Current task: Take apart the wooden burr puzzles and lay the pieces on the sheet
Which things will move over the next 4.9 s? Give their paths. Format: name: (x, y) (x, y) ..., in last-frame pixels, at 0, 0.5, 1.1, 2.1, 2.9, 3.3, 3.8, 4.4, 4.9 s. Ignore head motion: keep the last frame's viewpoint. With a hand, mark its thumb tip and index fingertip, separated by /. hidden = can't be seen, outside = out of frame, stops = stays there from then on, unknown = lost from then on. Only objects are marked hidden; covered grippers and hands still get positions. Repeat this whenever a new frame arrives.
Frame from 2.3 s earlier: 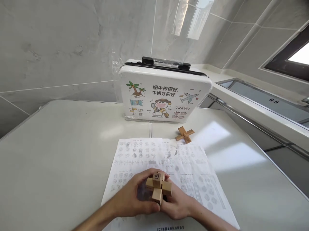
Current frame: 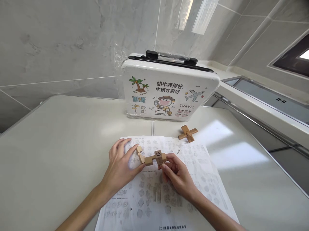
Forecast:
light wooden notched puzzle piece: (141, 154) (141, 155) (141, 155) (141, 155) (141, 155) (143, 159) (147, 163) (147, 164) (146, 165)
light wooden C-shaped puzzle piece: (154, 158) (153, 159) (150, 155) (134, 153) (135, 157) (137, 160) (140, 166) stops
light wooden key piece with black mark: (159, 158) (158, 158) (153, 167) (157, 154) (157, 155) (156, 157) (154, 160) (154, 162) (151, 165)
left hand: (142, 162)/(139, 146) (147, 169)/(146, 161) (144, 161)/(143, 161) (135, 160)/(128, 165) (146, 167)/(138, 147) (147, 169)/(143, 151) (150, 174)/(148, 155) stops
right hand: (163, 164)/(160, 162) (162, 165)/(159, 162) (158, 172)/(156, 168) (164, 162)/(164, 162) (163, 162)/(164, 162) (162, 163)/(163, 164) (160, 165)/(162, 169) (160, 167)/(156, 166) (156, 173)/(150, 167)

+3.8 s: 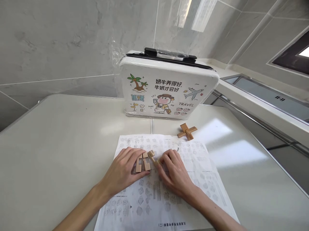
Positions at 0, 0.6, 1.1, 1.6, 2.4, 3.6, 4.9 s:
light wooden notched puzzle piece: (146, 162) (146, 162) (145, 164) (140, 158) (122, 142) stops
light wooden C-shaped puzzle piece: (139, 164) (139, 165) (139, 166) (135, 160) (117, 144) stops
light wooden key piece with black mark: (153, 158) (153, 160) (150, 163) (145, 157) (126, 139) stops
flat brown notched puzzle slat: (187, 132) (187, 132) (187, 132) (187, 132) (187, 132) (188, 129) (156, 155)
flat brown notched puzzle slat: (187, 132) (187, 132) (187, 132) (187, 132) (187, 132) (187, 130) (153, 157)
flat brown slotted puzzle slat: (187, 132) (187, 132) (187, 132) (187, 132) (187, 132) (187, 130) (156, 156)
left hand: (149, 172)/(147, 154) (149, 172)/(148, 154) (149, 174)/(149, 154) (146, 166)/(143, 149) (128, 145)/(120, 134) (123, 145)/(120, 137) (164, 177)/(157, 142)
right hand: (159, 163)/(161, 167) (159, 165)/(155, 164) (155, 171)/(149, 166) (156, 172)/(149, 163) (157, 169)/(151, 162) (191, 131)/(187, 136) (165, 152)/(161, 155)

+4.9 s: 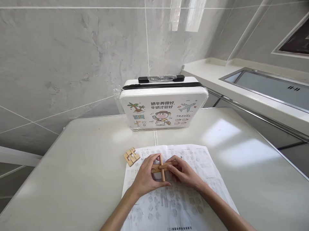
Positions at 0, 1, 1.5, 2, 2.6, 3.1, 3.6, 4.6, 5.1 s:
flat brown notched puzzle slat: (161, 168) (161, 171) (162, 175) (150, 169) (130, 180) (127, 180) stops
flat brown notched puzzle slat: (160, 168) (160, 168) (160, 173) (164, 182) (158, 185) (153, 190) (145, 210) (121, 195) (129, 190)
flat brown slotted puzzle slat: (162, 167) (161, 167) (163, 170) (164, 182) (162, 185) (157, 190) (145, 214) (159, 191) (143, 177)
left hand: (170, 186)/(161, 154) (167, 189)/(160, 153) (167, 192)/(163, 157) (156, 183)/(149, 155) (136, 185)/(125, 168) (137, 197)/(136, 179) (136, 200)/(139, 216) (113, 191)/(107, 209) (122, 179)/(116, 193)
right hand: (168, 165)/(166, 166) (170, 170)/(167, 170) (171, 174)/(167, 174) (173, 184)/(169, 185) (171, 188)/(167, 188) (165, 192)/(162, 192) (153, 221)/(146, 205) (154, 187)/(157, 191) (142, 178)/(145, 180)

